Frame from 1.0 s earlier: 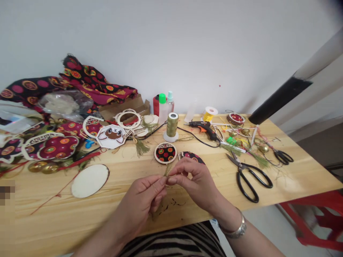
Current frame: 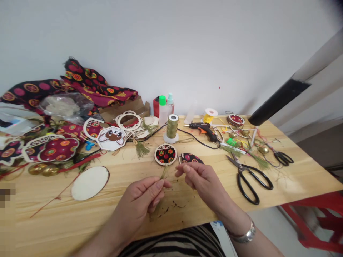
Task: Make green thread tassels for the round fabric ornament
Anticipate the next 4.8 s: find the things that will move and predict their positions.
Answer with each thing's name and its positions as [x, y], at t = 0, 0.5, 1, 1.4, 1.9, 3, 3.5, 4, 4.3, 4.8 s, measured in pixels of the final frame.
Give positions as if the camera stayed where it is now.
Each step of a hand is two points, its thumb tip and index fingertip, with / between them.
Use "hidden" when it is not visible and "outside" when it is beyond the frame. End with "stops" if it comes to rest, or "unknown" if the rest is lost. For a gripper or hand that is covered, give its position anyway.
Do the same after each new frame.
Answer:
green thread bundle: [162, 179] [164, 180] [164, 179] [168, 176] [168, 167] [210, 38] [226, 78] [214, 154] [194, 166] [168, 230]
left hand: [165, 179]/[172, 185] [167, 181]/[174, 187] [165, 181]/[170, 192] [169, 184]/[171, 196] [166, 171]/[173, 173] [165, 143]/[169, 137] [137, 159]/[141, 161] [64, 152]/[76, 146] [159, 254]/[176, 243] [173, 218]/[176, 217]
right hand: [181, 166]/[176, 173] [177, 180]/[175, 187] [182, 161]/[177, 162] [166, 180]/[165, 185] [170, 159]/[174, 166] outside/[223, 48] [231, 55]/[245, 93] [220, 128]/[233, 152] [192, 154]/[207, 174] [182, 233]/[170, 252]

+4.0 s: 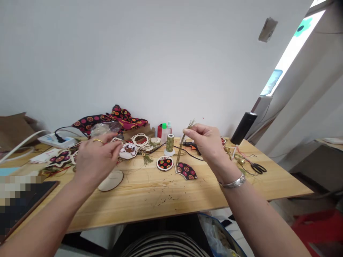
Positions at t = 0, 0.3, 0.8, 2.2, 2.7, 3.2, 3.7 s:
green thread bundle: [183, 138] [178, 148] [166, 194] [163, 183] [158, 181] [157, 179] [156, 176]
left hand: [122, 143]/[123, 144] [162, 175]/[169, 184] [168, 190]/[171, 191] [166, 167]/[168, 169] [164, 168]/[166, 172] [162, 166]/[164, 171] [161, 164]/[163, 169]
right hand: [183, 129]/[189, 138] [177, 143]/[183, 151] [173, 194]/[166, 200] [165, 214]/[165, 219] [185, 192]/[179, 185] [229, 188]/[227, 181] [193, 164]/[189, 165]

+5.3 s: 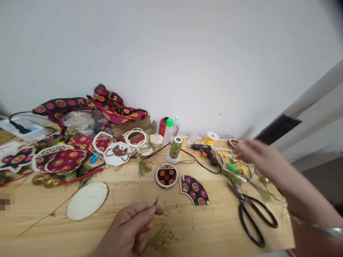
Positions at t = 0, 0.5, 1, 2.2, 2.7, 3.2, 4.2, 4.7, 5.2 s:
green thread bundle: [150, 226] [160, 229] [156, 235] [161, 229] [164, 231] [164, 230] [171, 231] [160, 227] [155, 227]
large black scissors: [250, 207] [251, 206] [249, 210] hidden hidden [201, 233] outside [241, 214] [246, 205]
left hand: [158, 204]/[162, 211] [166, 202]/[170, 209] [162, 202]/[166, 208] [166, 210]/[170, 216] [169, 217]/[174, 226] [168, 216]/[173, 224] [178, 216]/[184, 229] [166, 200]/[168, 208] [162, 201]/[164, 207]
right hand: [241, 146]/[235, 152] [247, 219]/[245, 204] [253, 216]/[252, 201] unknown

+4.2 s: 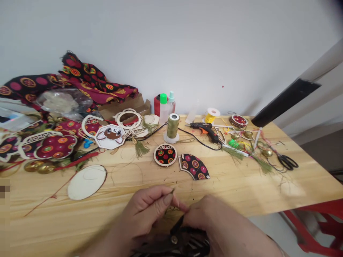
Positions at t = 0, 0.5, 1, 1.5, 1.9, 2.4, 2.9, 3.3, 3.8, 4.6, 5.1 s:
green thread bundle: [167, 206] [156, 203] [151, 204] [146, 197] [133, 188] [148, 185] [162, 187] [163, 187] [162, 186] [168, 181] [170, 183]
large black scissors: [185, 239] [240, 185] [245, 177] stops
left hand: [175, 192]/[181, 202] [161, 178]/[164, 186] [156, 180]/[160, 185] [151, 178]/[155, 182] [137, 168]/[138, 167] [155, 166]/[162, 169] [166, 169]/[173, 171] [164, 169]/[172, 168] [164, 169]/[172, 168] [174, 181]/[182, 180] [170, 176]/[179, 177]
right hand: outside/[195, 254] [232, 188]/[242, 192] [242, 178]/[248, 183] [221, 185]/[217, 187] [186, 203]/[190, 210] [188, 168]/[186, 177] [164, 176]/[168, 189] [164, 177]/[167, 191] [162, 180]/[163, 193] [168, 179]/[165, 175] [175, 170]/[179, 177]

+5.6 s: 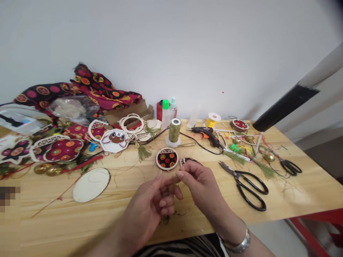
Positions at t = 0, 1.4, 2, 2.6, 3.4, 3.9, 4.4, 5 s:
green thread bundle: [171, 188] [170, 198] [167, 195] [167, 199] [171, 197] [171, 194] [170, 198] [172, 198]
left hand: [166, 175]/[181, 177] [174, 185]/[178, 198] [156, 170]/[180, 175] [156, 171]/[180, 173] [158, 180]/[172, 170] [159, 179]/[170, 169] [163, 181]/[169, 169] [162, 179]/[173, 170]
right hand: [178, 172]/[183, 180] [173, 181]/[175, 187] [177, 174]/[176, 179] [173, 183]/[174, 190] [172, 203]/[167, 186] [178, 182]/[173, 188] [172, 197]/[173, 193] [176, 192]/[179, 200]

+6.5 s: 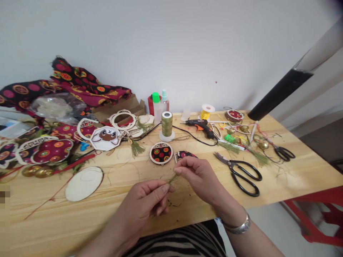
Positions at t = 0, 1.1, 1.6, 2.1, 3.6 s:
green thread bundle: [171, 181] [170, 178] [158, 170] [141, 166] [163, 190]
left hand: [172, 184]/[176, 191] [169, 184]/[170, 201] [160, 177]/[165, 182] [148, 168]/[150, 159] [126, 172]/[136, 160]
right hand: [176, 168]/[175, 173] [167, 178]/[170, 185] [175, 166]/[167, 163] [148, 181]/[136, 191] [164, 185]/[162, 194]

